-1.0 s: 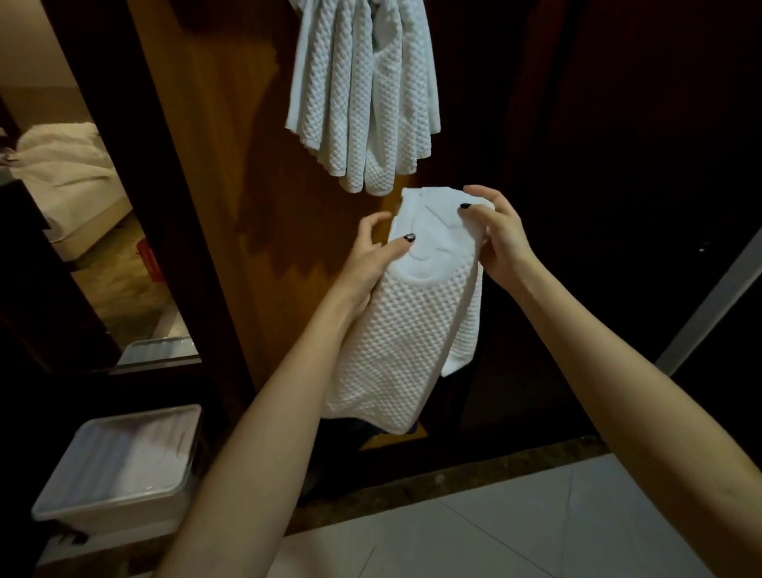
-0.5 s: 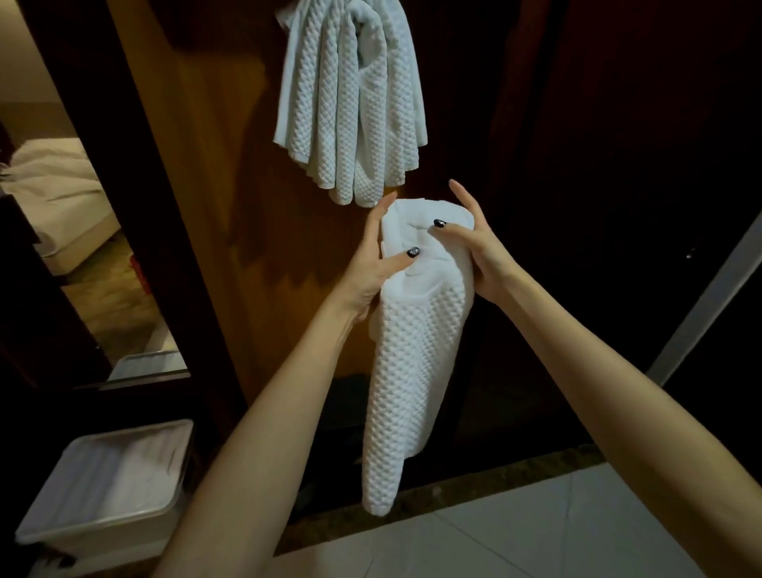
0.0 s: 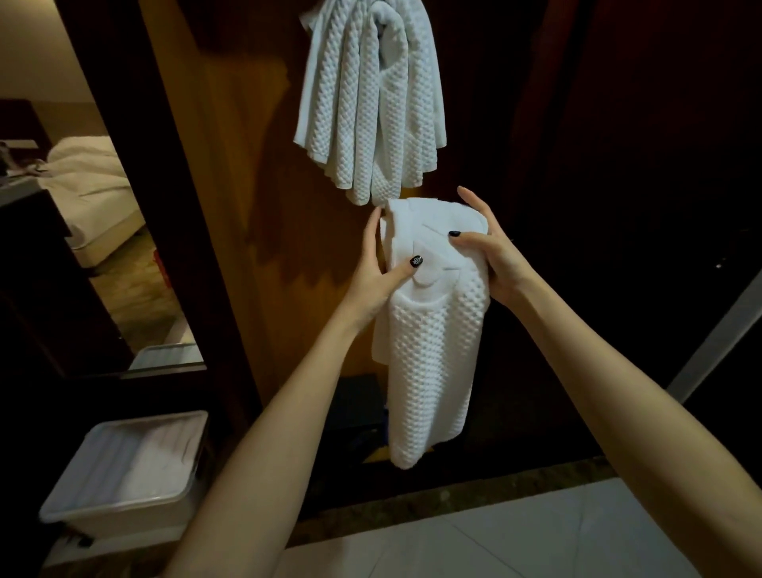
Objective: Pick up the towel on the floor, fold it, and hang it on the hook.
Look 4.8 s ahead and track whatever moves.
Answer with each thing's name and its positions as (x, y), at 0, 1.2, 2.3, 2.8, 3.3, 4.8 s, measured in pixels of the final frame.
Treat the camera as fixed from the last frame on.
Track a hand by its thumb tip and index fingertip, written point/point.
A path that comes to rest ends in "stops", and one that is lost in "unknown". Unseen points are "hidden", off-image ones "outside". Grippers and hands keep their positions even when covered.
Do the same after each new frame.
white textured towel: (433, 298) (466, 282) (437, 302) (396, 250) (370, 86) outside
left hand: (419, 258)/(379, 208) (439, 306)/(426, 284) (412, 311)/(399, 251) (342, 250)/(360, 230) (300, 91)/(311, 76) outside
right hand: (446, 238)/(455, 192) (498, 198)/(499, 155) (527, 199)/(496, 203) (507, 225)/(573, 224) (492, 57)/(521, 16) outside

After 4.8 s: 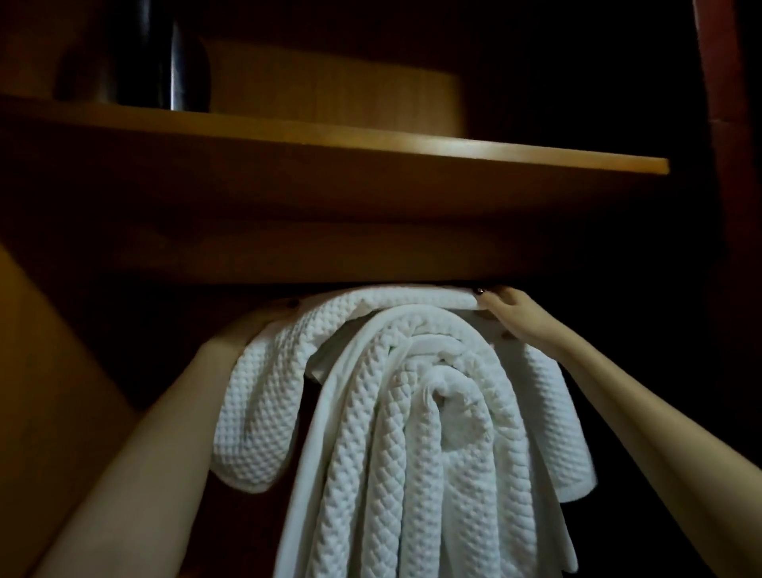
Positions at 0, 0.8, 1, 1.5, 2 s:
white textured towel: (381, 296) (411, 300) (415, 299) (417, 302) (422, 302)
left hand: (294, 303)/(303, 297) (347, 360)/(352, 316) (337, 364)/(349, 322) (322, 414)/(337, 363) (282, 493)/(281, 441)
right hand: (475, 289)/(473, 294) (512, 385)/(490, 368) (523, 380)/(499, 351) (510, 371)/(491, 334) (557, 474)/(538, 418)

